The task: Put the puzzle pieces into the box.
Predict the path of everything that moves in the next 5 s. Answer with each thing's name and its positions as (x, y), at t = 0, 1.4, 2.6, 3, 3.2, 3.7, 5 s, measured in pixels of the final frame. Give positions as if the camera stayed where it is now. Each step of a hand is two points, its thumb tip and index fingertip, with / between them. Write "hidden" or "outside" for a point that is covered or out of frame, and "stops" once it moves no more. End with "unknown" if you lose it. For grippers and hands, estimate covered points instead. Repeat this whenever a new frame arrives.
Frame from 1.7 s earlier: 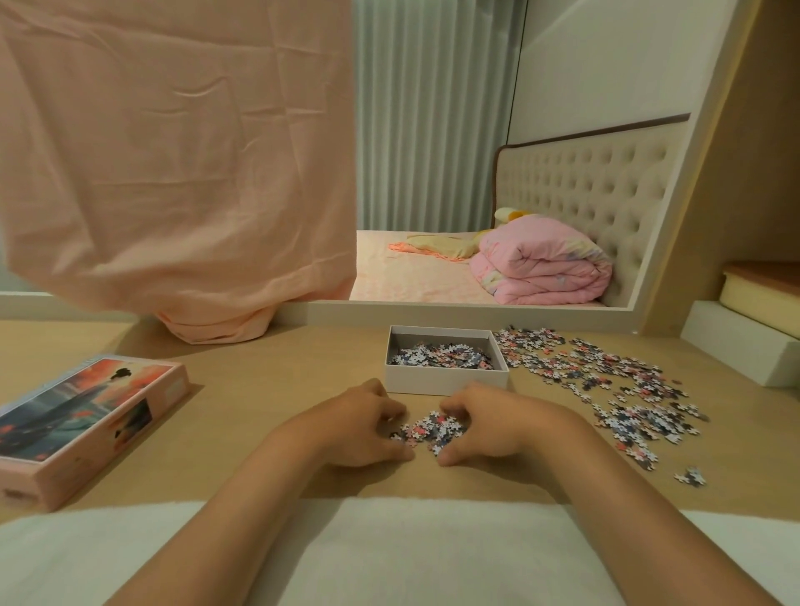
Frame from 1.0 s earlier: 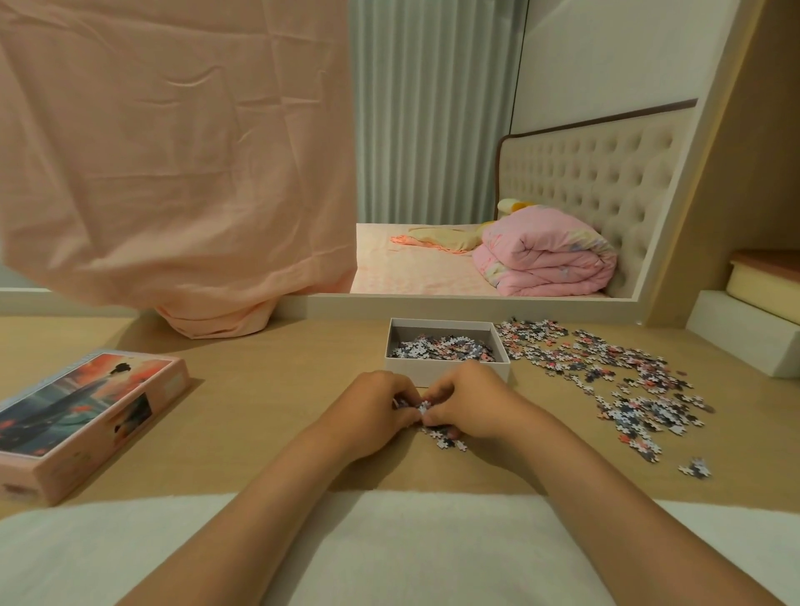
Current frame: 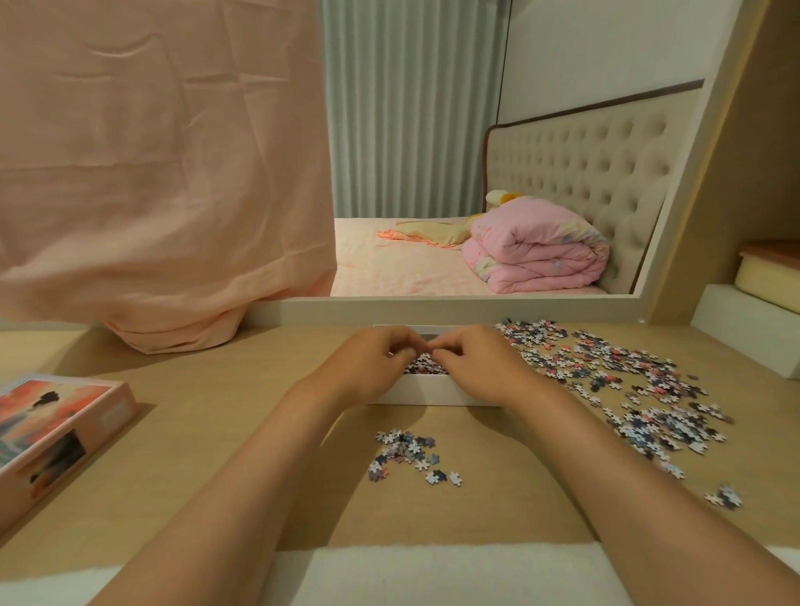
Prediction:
small bunch of puzzle pieces: (424, 362) (420, 455) (406, 418) (427, 338) (426, 356) (409, 447) hidden
left hand: (411, 349)/(429, 351) (410, 457)/(427, 432) (403, 428)/(405, 421) (417, 340)/(428, 333) (412, 349)/(426, 342) (402, 391)/(407, 394) (408, 450)/(406, 440)
right hand: (434, 348)/(417, 352) (438, 464)/(427, 437) (410, 439)/(411, 423) (429, 344)/(428, 331) (436, 351)/(427, 339) (412, 379)/(399, 375) (433, 364)/(434, 357)

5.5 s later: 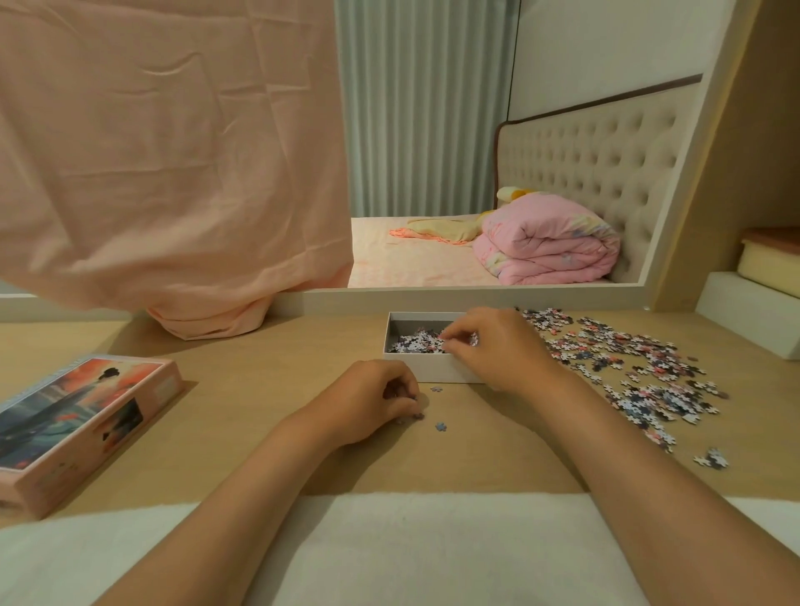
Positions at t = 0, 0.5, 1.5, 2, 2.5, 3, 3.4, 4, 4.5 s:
large pile of puzzle pieces: (662, 402) (662, 402) (662, 402) (662, 402) (662, 402) (662, 402) (637, 387) (584, 382) (587, 394)
left hand: (416, 405)/(414, 399) (421, 344)/(424, 326) (418, 415)/(430, 409) (424, 327)/(431, 324) (437, 342)/(422, 318) (453, 335)/(443, 305) (617, 410)/(604, 356) (567, 349)/(533, 320) (587, 354)/(582, 343)
right hand: (444, 339)/(440, 335) (440, 399)/(441, 401) (438, 412)/(440, 408) (463, 337)/(457, 335) (449, 338)/(455, 323) (474, 350)/(481, 321) (612, 394)/(639, 365) (602, 343)/(590, 339) (599, 349)/(581, 344)

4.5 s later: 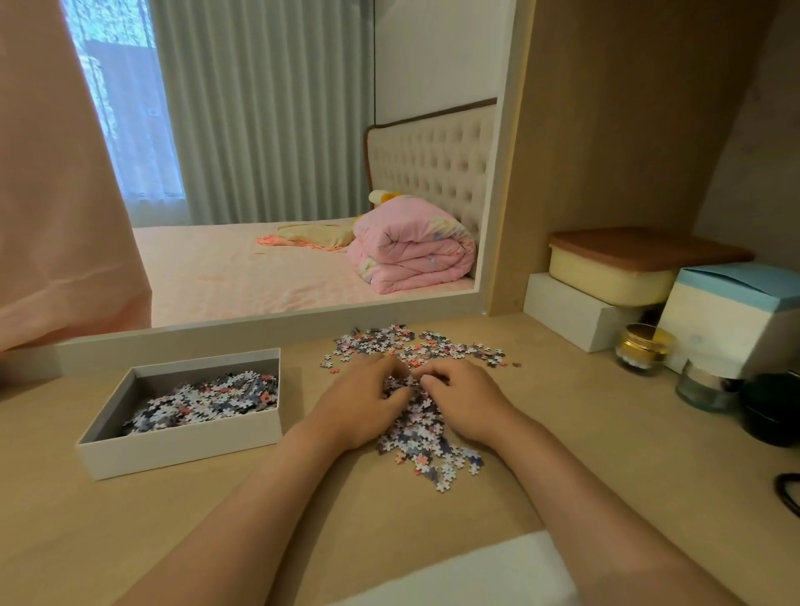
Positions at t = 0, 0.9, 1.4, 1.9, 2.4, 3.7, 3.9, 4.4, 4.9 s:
large pile of puzzle pieces: (419, 425) (411, 451) (338, 500) (316, 508) (336, 499) (220, 510) (216, 518) (200, 515) (186, 515)
left hand: (411, 384)/(410, 369) (421, 461)/(402, 391) (296, 441)/(308, 398) (205, 440)/(210, 376) (320, 587)/(323, 435) (178, 500)/(193, 437) (189, 514)/(206, 457) (163, 506)/(185, 474) (158, 474)/(166, 468)
right hand: (425, 374)/(410, 370) (391, 417)/(392, 381) (318, 412)/(304, 378) (239, 421)/(246, 376) (332, 467)/(362, 412) (243, 436)/(230, 418) (214, 483)/(197, 459) (182, 506)/(196, 459) (186, 483)/(187, 473)

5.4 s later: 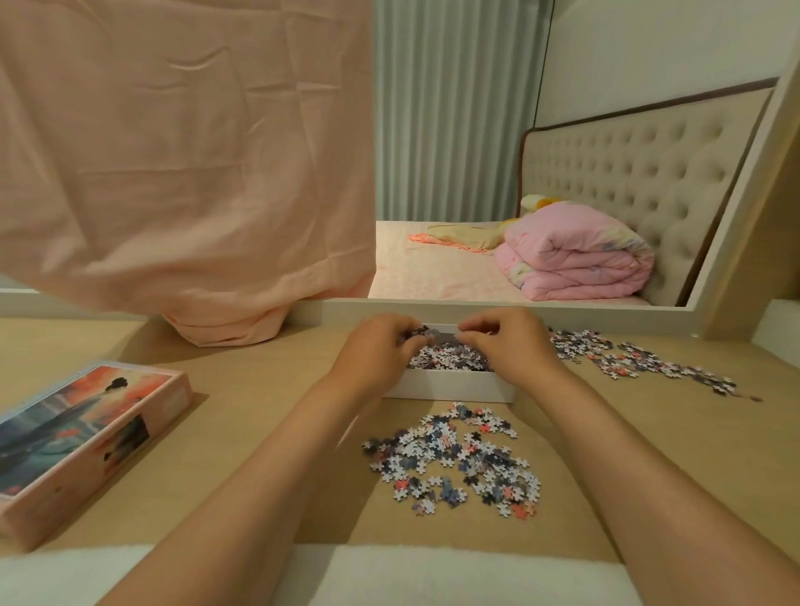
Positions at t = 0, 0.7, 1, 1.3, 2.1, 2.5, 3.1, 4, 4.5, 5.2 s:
large pile of puzzle pieces: (452, 460) (452, 460) (463, 464) (450, 462) (457, 467) (457, 467) (457, 467) (457, 467) (457, 467) (488, 468)
left hand: (429, 332)/(427, 342) (435, 419)/(431, 401) (446, 449)/(448, 413) (434, 483)/(423, 411) (425, 406)/(421, 399) (443, 339)/(441, 332) (434, 386)/(442, 361) (436, 376)/(426, 348) (435, 359)/(447, 346) (501, 517)/(486, 418)
right hand: (459, 334)/(458, 327) (439, 397)/(425, 395) (442, 416)/(421, 422) (448, 485)/(435, 410) (437, 411)/(433, 397) (450, 341)/(449, 330) (437, 367)/(433, 362) (436, 363)/(440, 366) (466, 353)/(448, 356) (515, 499)/(496, 416)

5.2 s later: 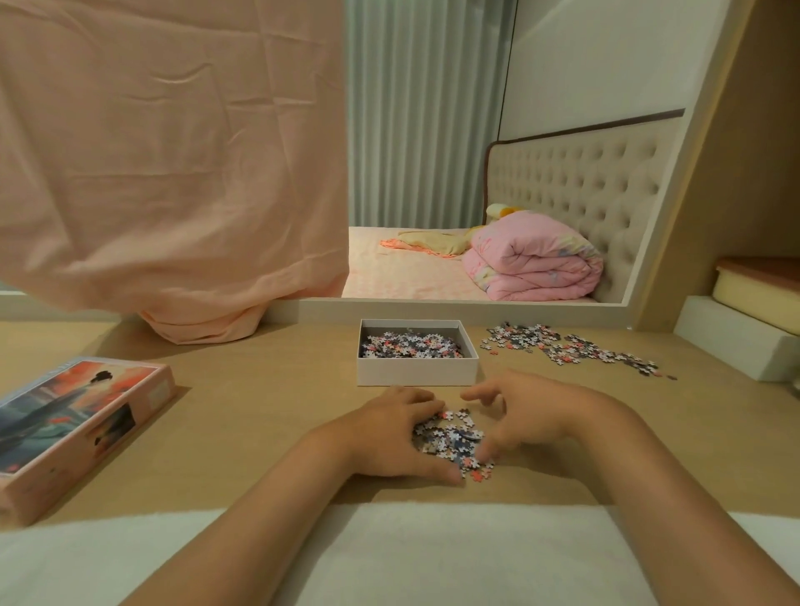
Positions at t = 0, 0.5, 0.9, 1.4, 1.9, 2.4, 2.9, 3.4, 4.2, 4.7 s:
large pile of puzzle pieces: (450, 440) (434, 426) (426, 418) (414, 401) (390, 433) (390, 433) (390, 433) (401, 431) (401, 429) (398, 424)
left hand: (458, 475)/(448, 398) (439, 452)/(428, 388) (430, 436)/(431, 405) (416, 404)/(417, 388) (402, 319)/(404, 314) (398, 333)/(404, 336) (385, 351)/(391, 349) (392, 435)/(392, 407) (389, 447)/(386, 398) (396, 429)/(397, 411)
right hand: (471, 460)/(457, 396) (449, 452)/(451, 399) (425, 439)/(423, 407) (422, 413)/(420, 396) (415, 334)/(405, 315) (407, 345)/(408, 361) (401, 351)/(388, 355) (434, 412)/(393, 408) (404, 445)/(411, 396) (394, 433)/(392, 409)

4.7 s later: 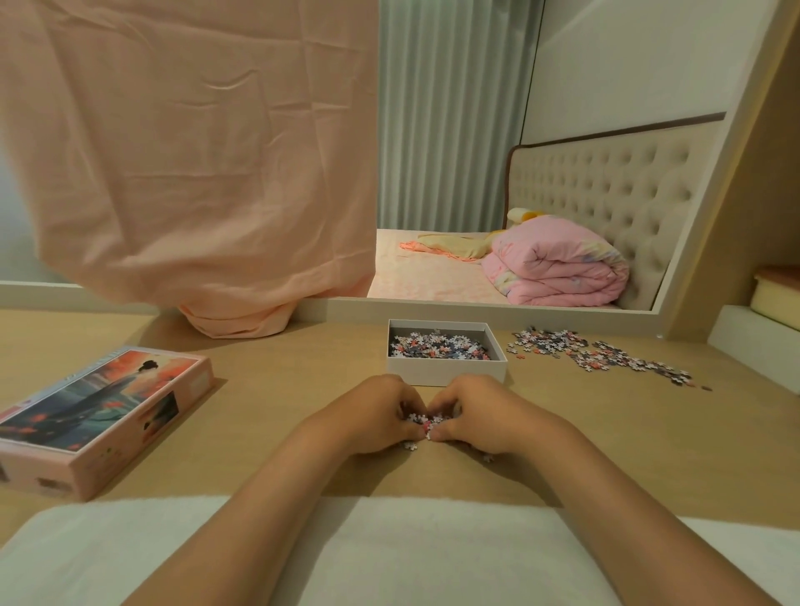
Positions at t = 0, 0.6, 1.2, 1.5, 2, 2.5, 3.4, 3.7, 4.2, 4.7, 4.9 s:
large pile of puzzle pieces: (426, 424) (431, 371) (433, 437) (433, 437) (433, 437) (433, 437) (438, 429) (433, 431) (442, 426) stops
left hand: (427, 428)/(426, 410) (436, 377)/(429, 371) (438, 324)/(441, 331) (439, 341)/(444, 348) (432, 341)/(434, 339) (437, 338)/(445, 331) (408, 391)/(436, 383) (419, 445)/(412, 396) (427, 416)/(441, 387) (440, 438)/(442, 400) (439, 428)/(446, 408)
right hand: (425, 431)/(421, 408) (442, 383)/(443, 377) (456, 321)/(451, 326) (438, 342)/(428, 344) (440, 344)/(437, 349) (457, 340)/(442, 335) (477, 395)/(440, 376) (466, 406)/(426, 392) (463, 441)/(454, 399) (436, 446)/(440, 415) (433, 438)/(430, 413)

